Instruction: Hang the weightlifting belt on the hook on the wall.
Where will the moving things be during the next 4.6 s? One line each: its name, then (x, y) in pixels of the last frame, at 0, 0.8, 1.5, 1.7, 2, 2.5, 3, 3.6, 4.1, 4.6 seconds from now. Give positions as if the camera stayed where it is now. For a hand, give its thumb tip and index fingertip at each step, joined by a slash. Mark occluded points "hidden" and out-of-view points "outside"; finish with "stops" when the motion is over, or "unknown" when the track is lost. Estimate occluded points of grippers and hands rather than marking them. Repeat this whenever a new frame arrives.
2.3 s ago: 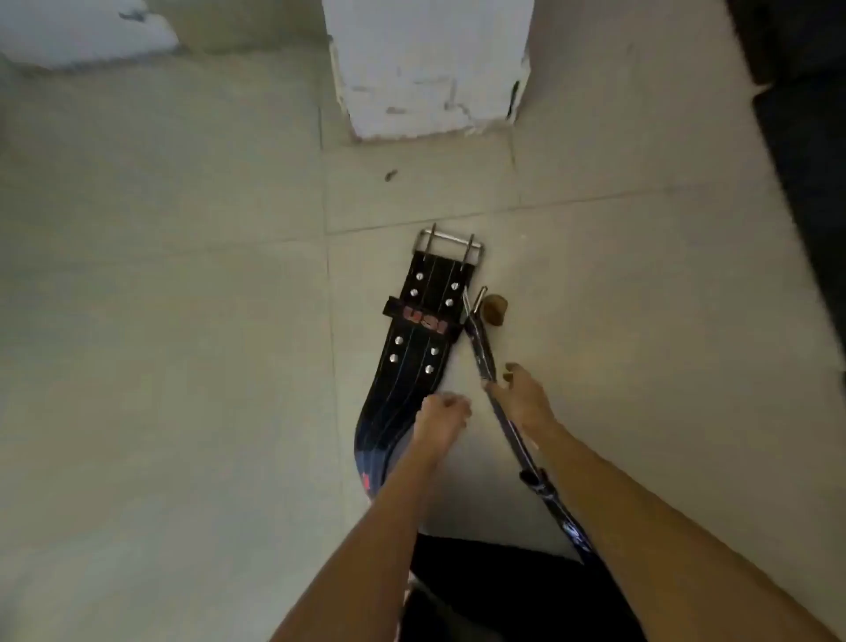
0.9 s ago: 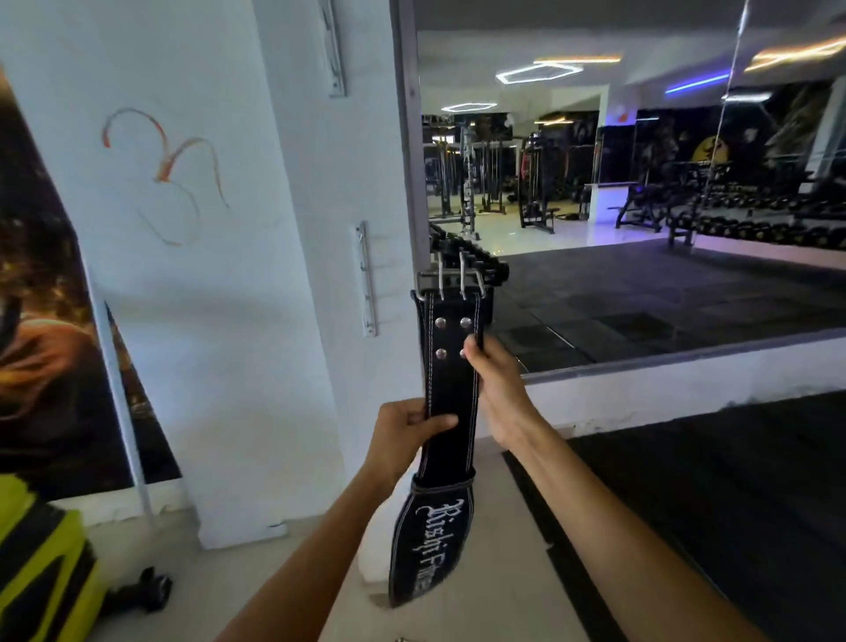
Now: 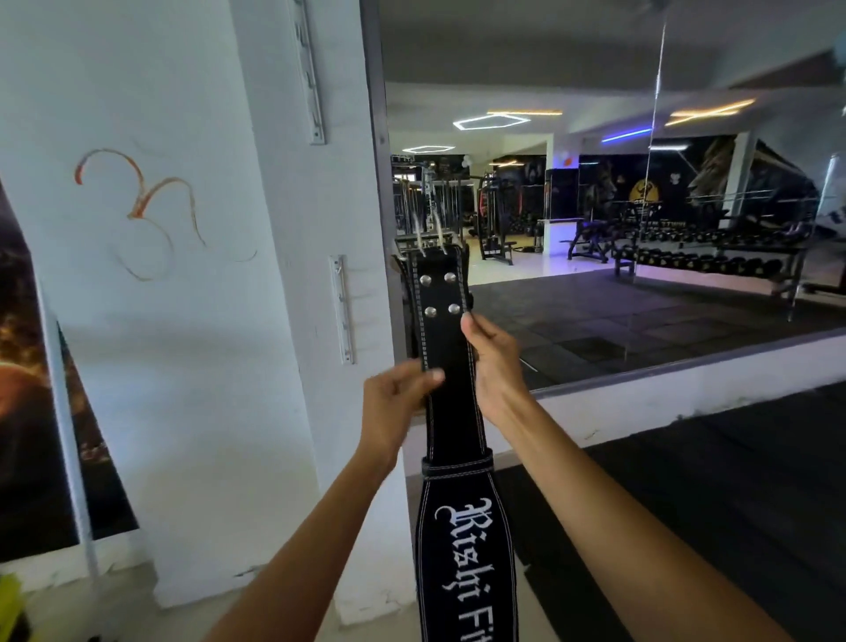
black Rishi Fitness weightlifting belt: (465, 556) (460, 510) (465, 516) (464, 502) (463, 480) (457, 489) (459, 521) (440, 535) stops
left hand: (441, 381)/(447, 380) (433, 331)/(425, 340) (425, 310)/(435, 306) (438, 419)/(447, 414) (438, 486)/(443, 476) (417, 444)/(425, 442) (429, 372)/(433, 364) (427, 419)/(435, 400) (415, 382)/(426, 377) (387, 305)/(415, 336)
right hand: (458, 316)/(449, 311) (457, 394)/(455, 392) (457, 402)/(453, 397) (459, 394)/(457, 388) (461, 367)/(459, 362) (446, 367)/(444, 363) (471, 482)/(467, 474) (437, 359)/(421, 363) (440, 338)/(421, 354) (428, 319)/(414, 322)

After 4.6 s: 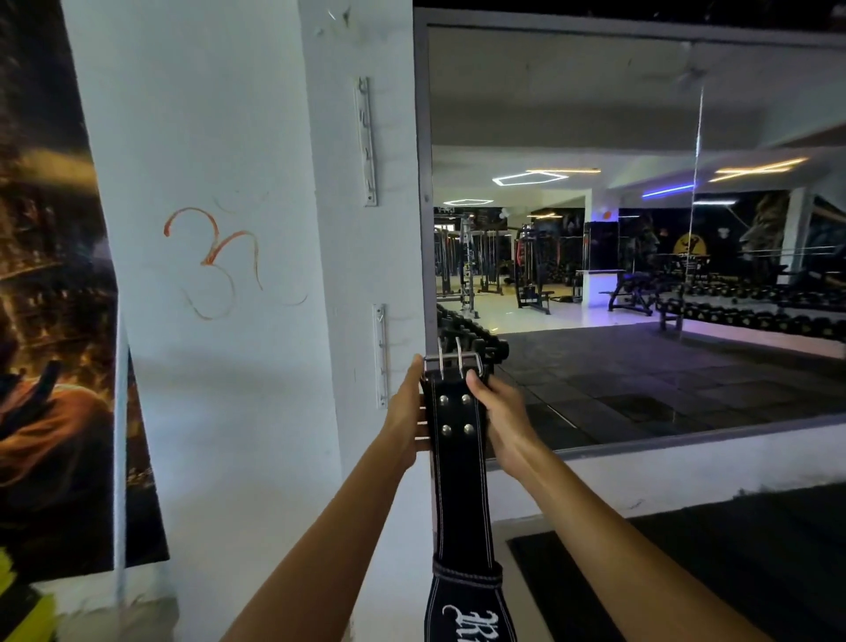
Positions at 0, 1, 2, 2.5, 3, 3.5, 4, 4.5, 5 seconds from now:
black Rishi Fitness weightlifting belt: (468, 596) (464, 614) (380, 330) (376, 270) (381, 258) (368, 263) (383, 270) (390, 318) (386, 322)
left hand: (427, 358)/(452, 389) (432, 372)/(459, 403) (342, 184)/(363, 218) (342, 145)/(352, 165) (348, 154)/(349, 161) (364, 156)/(359, 173) (363, 158)/(359, 174) (370, 288)/(376, 284) (366, 328)/(372, 329)
right hand: (465, 374)/(452, 375) (459, 366)/(449, 387) (384, 179)/(378, 210) (380, 142)/(379, 160) (382, 149)/(381, 162) (367, 156)/(373, 173) (369, 158)/(373, 170) (394, 286)/(391, 283) (397, 324)/(398, 322)

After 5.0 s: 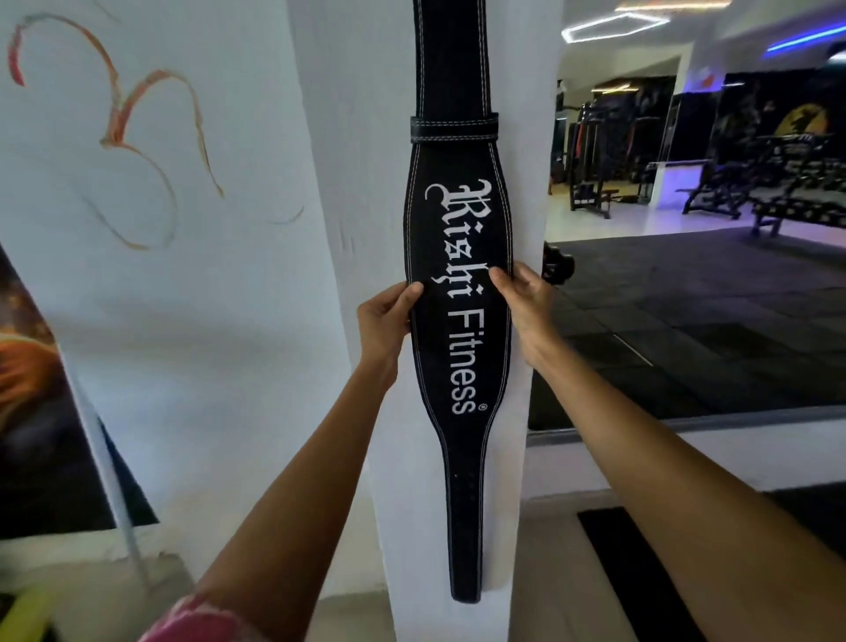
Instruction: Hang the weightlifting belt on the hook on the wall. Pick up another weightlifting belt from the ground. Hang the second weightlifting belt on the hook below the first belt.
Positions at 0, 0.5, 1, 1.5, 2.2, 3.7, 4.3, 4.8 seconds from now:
left hand: (421, 287)/(434, 290) outside outside outside outside unknown
right hand: (489, 276)/(487, 270) outside outside outside outside outside unknown

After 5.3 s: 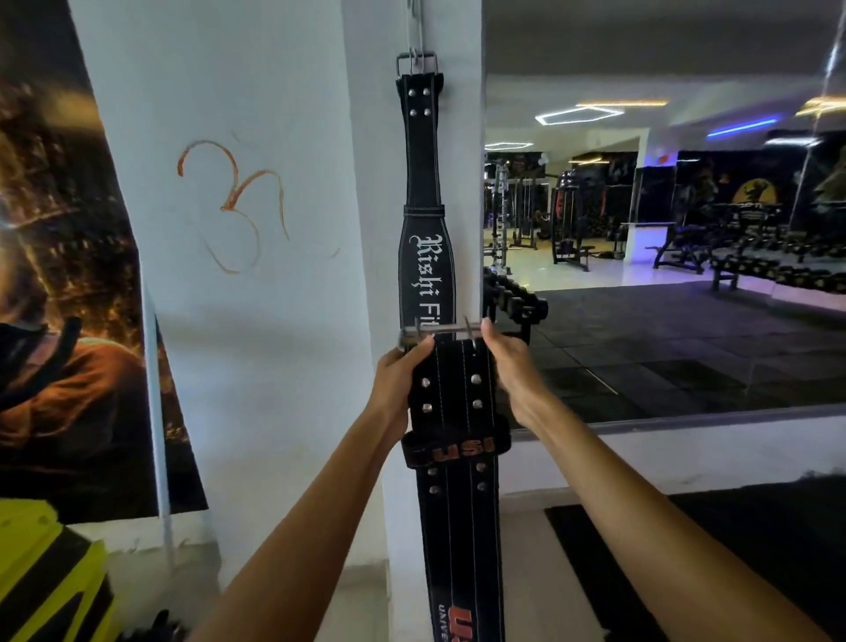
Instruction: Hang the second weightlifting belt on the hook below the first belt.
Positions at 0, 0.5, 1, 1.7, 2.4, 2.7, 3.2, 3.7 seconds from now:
wide black USI weightlifting belt: (460, 536) (450, 502) (450, 488) (423, 418) (419, 171) (425, 149) stops
left hand: (433, 342)/(443, 343) (426, 310)/(444, 328) (411, 287)/(430, 320) (373, 231)/(401, 267) outside/(375, 8) outside/(385, 11) (395, 28)/(397, 34) (399, 22)/(391, 26)
right hand: (482, 318)/(459, 341) (487, 309)/(469, 321) (477, 288)/(458, 304) (460, 233)/(445, 262) outside/(440, 17) outside/(445, 6) (425, 23)/(422, 30) (425, 11)/(443, 15)

